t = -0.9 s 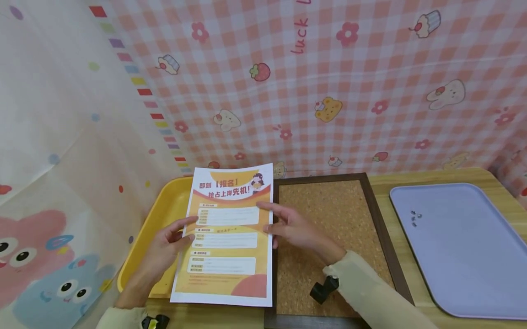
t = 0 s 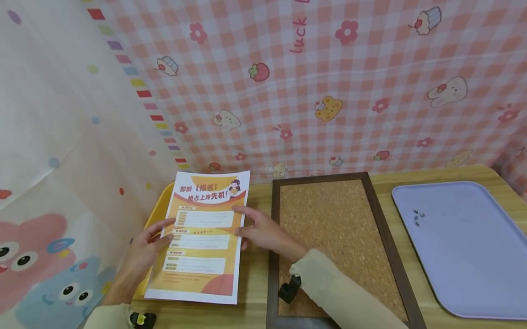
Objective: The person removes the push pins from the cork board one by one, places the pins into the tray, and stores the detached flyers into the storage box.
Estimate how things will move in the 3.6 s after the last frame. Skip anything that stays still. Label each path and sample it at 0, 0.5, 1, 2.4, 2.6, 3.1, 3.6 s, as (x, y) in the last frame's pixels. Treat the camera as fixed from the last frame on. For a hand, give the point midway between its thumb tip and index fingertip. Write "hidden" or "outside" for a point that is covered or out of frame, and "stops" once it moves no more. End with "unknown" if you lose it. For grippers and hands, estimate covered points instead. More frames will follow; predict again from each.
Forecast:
orange and white printed flyer: (202, 235) (193, 236) (189, 237) (188, 240) stops
right hand: (233, 216) (226, 218) (223, 220) (212, 223) stops

